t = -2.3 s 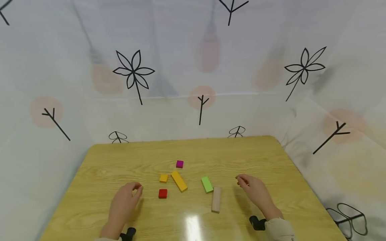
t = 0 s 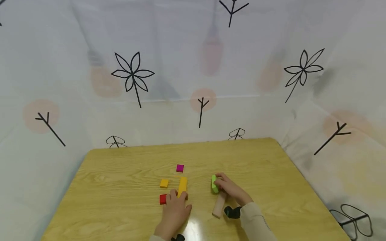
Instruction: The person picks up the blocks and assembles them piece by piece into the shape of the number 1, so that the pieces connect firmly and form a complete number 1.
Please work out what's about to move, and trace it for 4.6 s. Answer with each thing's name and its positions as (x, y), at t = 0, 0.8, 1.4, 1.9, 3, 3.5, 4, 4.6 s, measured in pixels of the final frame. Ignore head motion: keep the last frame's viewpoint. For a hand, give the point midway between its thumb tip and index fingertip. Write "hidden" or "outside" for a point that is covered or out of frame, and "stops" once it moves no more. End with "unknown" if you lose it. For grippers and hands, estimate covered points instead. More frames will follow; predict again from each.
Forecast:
long yellow block: (182, 187) (192, 199) (191, 208) (191, 214) (191, 220) (190, 221) stops
light green block: (215, 184) (215, 185) (219, 177) (210, 185) (193, 198) (191, 202) (191, 205) (190, 207)
left hand: (195, 204) (194, 205) (193, 213) (192, 218) (192, 224) stops
right hand: (220, 179) (220, 180) (225, 173) (216, 182) (198, 194) (195, 203) (194, 205) (193, 207)

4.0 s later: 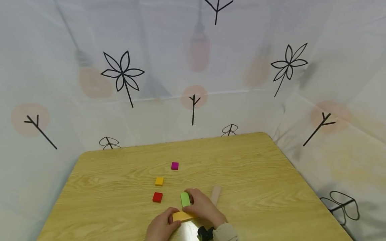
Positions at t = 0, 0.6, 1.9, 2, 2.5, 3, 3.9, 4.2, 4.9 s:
right hand: (189, 200) (188, 203) (188, 204) (188, 204) (189, 200) (200, 189) (223, 187) (219, 186) (215, 188)

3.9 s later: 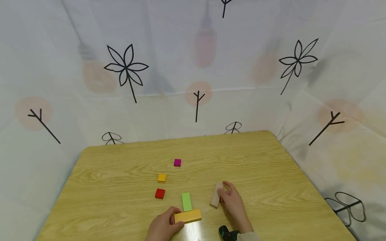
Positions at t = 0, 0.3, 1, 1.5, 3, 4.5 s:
long plain wooden block: (216, 195) (215, 195) (212, 191) (213, 192) (200, 184) (187, 179)
right hand: (226, 185) (223, 184) (218, 186) (220, 184) (208, 176) (192, 173)

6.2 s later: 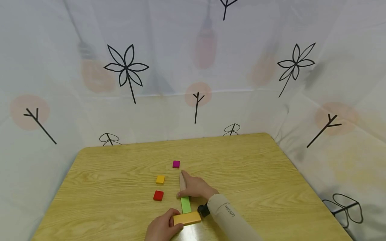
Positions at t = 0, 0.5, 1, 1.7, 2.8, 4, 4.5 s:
right hand: (185, 184) (184, 184) (184, 184) (185, 183) (184, 184) (185, 182) (194, 170)

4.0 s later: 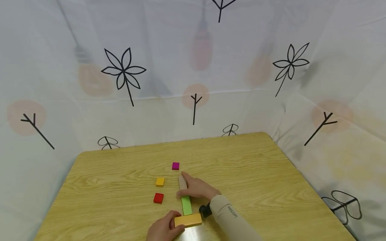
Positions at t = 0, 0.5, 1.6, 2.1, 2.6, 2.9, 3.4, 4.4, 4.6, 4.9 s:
right hand: (185, 183) (193, 171) (183, 162) (180, 162) (179, 165) (180, 166) (183, 165) (187, 166) stops

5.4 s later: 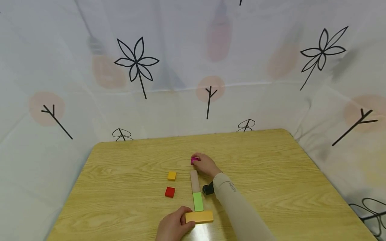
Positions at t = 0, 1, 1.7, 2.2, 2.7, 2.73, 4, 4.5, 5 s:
left hand: (200, 219) (200, 219) (200, 219) (200, 219) (200, 219) (200, 219) (200, 217) (200, 215) (196, 211)

